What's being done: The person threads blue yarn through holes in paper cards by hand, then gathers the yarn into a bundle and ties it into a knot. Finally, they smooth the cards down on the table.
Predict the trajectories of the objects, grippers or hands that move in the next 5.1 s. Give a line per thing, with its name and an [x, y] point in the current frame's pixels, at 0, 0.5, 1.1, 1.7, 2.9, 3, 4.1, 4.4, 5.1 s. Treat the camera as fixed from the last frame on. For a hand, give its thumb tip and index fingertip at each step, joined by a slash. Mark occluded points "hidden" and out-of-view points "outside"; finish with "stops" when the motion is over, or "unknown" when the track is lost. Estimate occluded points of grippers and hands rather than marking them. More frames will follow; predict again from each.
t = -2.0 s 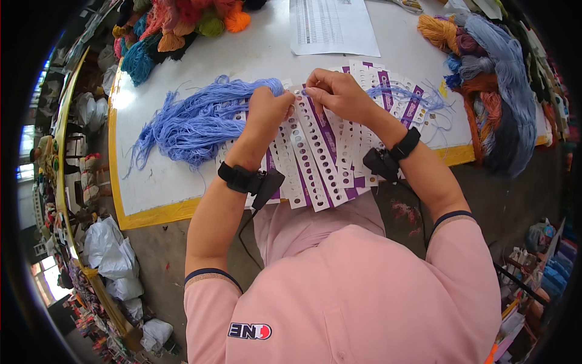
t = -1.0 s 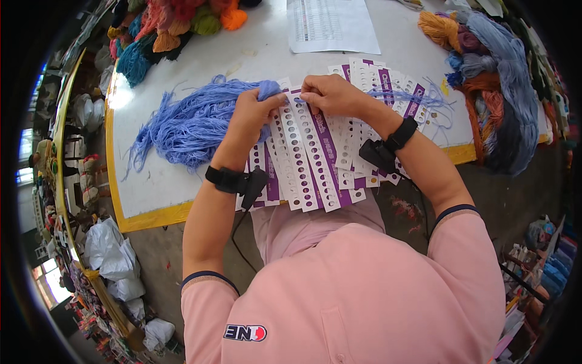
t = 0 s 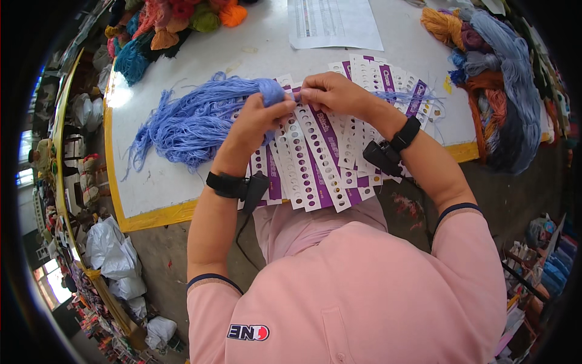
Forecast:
blue yarn bundle: [200, 109] [152, 130] [197, 123] [197, 120] [153, 102] [157, 99] [186, 119] stops
blue yarn strand: [382, 96] [208, 108] hidden hidden hidden hidden hidden hidden hidden
fanned stack of punched cards: [380, 118] [380, 118] [350, 131] [354, 130] [366, 125] stops
left hand: [291, 100]/[290, 105] [117, 110]/[119, 108] [278, 122]/[278, 108] [284, 133]/[290, 117] [112, 66]/[121, 62] [110, 62]/[118, 58] [248, 104]/[254, 88] [248, 110]/[252, 91] [250, 113]/[255, 94]
right hand: [304, 101]/[307, 104] [299, 100]/[305, 107] [321, 148]/[308, 125] [351, 165]/[331, 144] [293, 104]/[301, 112] [293, 104]/[302, 111] [265, 99]/[264, 105] [269, 96]/[266, 103] [258, 112]/[261, 113]

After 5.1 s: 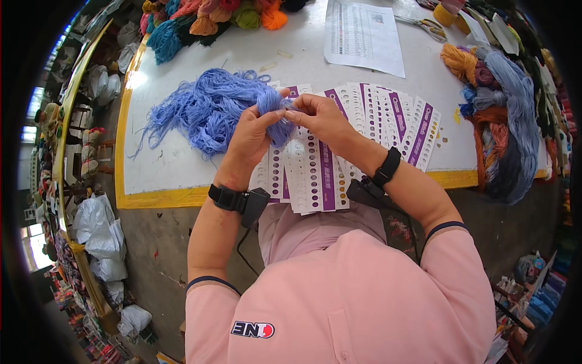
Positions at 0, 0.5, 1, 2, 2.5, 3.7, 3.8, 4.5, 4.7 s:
blue yarn bundle: [216, 105] [213, 102] [174, 133] [208, 107] [213, 106] [209, 107] [212, 105] [200, 111] [196, 109]
blue yarn strand: hidden [296, 75] [406, 106] [409, 104] [410, 104] [407, 106] [405, 106] [240, 96] [243, 97]
white and purple punched card: [321, 162] [321, 162] [321, 162] [321, 162] [324, 153] [319, 155] [321, 155] [329, 157] [335, 156]
left hand: [282, 111]/[289, 95] [154, 96]/[167, 80] [92, 130]/[97, 129] [284, 90]/[295, 98] [291, 97]/[296, 97] [296, 101]/[290, 105] [291, 94]/[290, 99] [165, 88]/[167, 87] [149, 100]/[153, 104]
right hand: [289, 111]/[291, 114] [351, 71]/[343, 70] [512, 81]/[512, 81] [316, 100]/[319, 102] [317, 100]/[319, 104] [313, 104]/[317, 103] [313, 106]/[317, 103] [314, 105]/[319, 114] [310, 107]/[314, 115]

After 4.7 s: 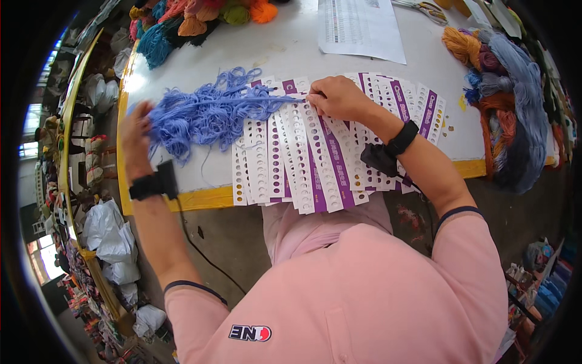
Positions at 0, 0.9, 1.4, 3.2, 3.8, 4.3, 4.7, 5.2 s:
blue yarn bundle: [182, 118] [195, 121] [193, 122] [165, 142] [161, 155] [202, 110] [209, 111] [206, 107]
blue yarn strand: hidden hidden hidden [370, 88] [457, 131] [428, 103] stops
left hand: [133, 117]/[137, 120] [274, 105]/[279, 89] [275, 110]/[278, 93] [89, 173]/[91, 178] [76, 132]/[77, 129] [299, 95]/[301, 98] [311, 98]/[309, 103] [305, 97]/[306, 100]
right hand: [299, 103]/[305, 110] [291, 98]/[289, 108] [290, 109]/[290, 114] [532, 97]/[533, 97] [518, 72]/[510, 66] [326, 90]/[326, 92] [320, 93]/[322, 94] [318, 93]/[319, 94]

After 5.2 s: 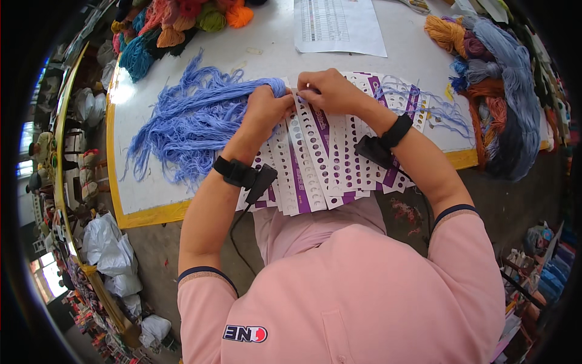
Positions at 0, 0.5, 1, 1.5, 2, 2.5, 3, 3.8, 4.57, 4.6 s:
blue yarn bundle: [195, 111] [193, 115] [190, 115] [155, 122] [191, 123] [192, 123] [192, 122] [187, 125] [193, 128] [194, 127]
blue yarn strand: [414, 98] [409, 96] [409, 97] [208, 105] hidden hidden hidden hidden hidden hidden
fanned stack of punched cards: [371, 133] [371, 133] [371, 133] [371, 133] [350, 135] [362, 140] [358, 140] [352, 140] stops
left hand: [292, 98]/[293, 100] [277, 94]/[280, 99] [270, 82]/[277, 89] [116, 113]/[118, 110] [275, 112]/[274, 110] [286, 104]/[282, 101] [286, 105]/[289, 108] [287, 112]/[291, 117] [291, 122]/[294, 128] [293, 123]/[295, 128]
right hand: [303, 92]/[305, 93] [302, 95]/[307, 93] [301, 102]/[308, 100] [295, 97]/[302, 107] [283, 94]/[281, 95] [341, 159]/[330, 131] unknown

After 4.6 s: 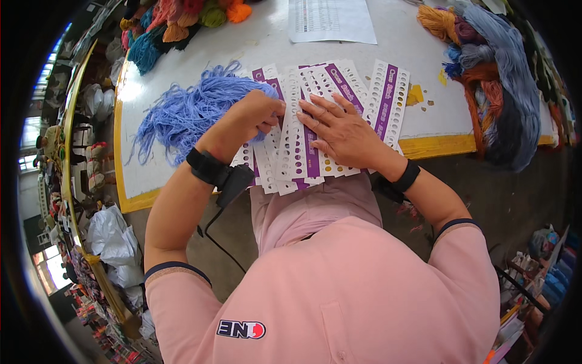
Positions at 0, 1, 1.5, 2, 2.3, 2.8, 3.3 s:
blue yarn strand: hidden hidden hidden hidden [255, 74] [261, 82] [264, 86]
fanned stack of punched cards: [338, 118] [353, 113] [338, 121] stops
left hand: [284, 107]/[287, 111] [278, 116]/[272, 122] [273, 98]/[276, 107] [235, 67]/[255, 60] [234, 75]/[252, 67] [254, 87]/[254, 70] [257, 90]/[256, 72]
right hand: [314, 142]/[305, 114] [357, 102]/[358, 77] [308, 76]/[304, 70] [259, 74]/[258, 76] [265, 74]/[265, 80] [272, 84]/[269, 92] [266, 92]/[269, 98]

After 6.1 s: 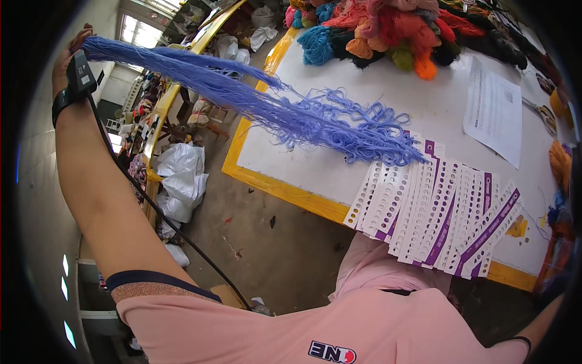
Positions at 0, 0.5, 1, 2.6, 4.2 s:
blue yarn bundle: [200, 77] [187, 78] [224, 74] [312, 105] hidden
left hand: [83, 37]/[94, 27] [120, 40]/[117, 35] [182, 8]/[181, 10] [295, 43]/[301, 51] unknown

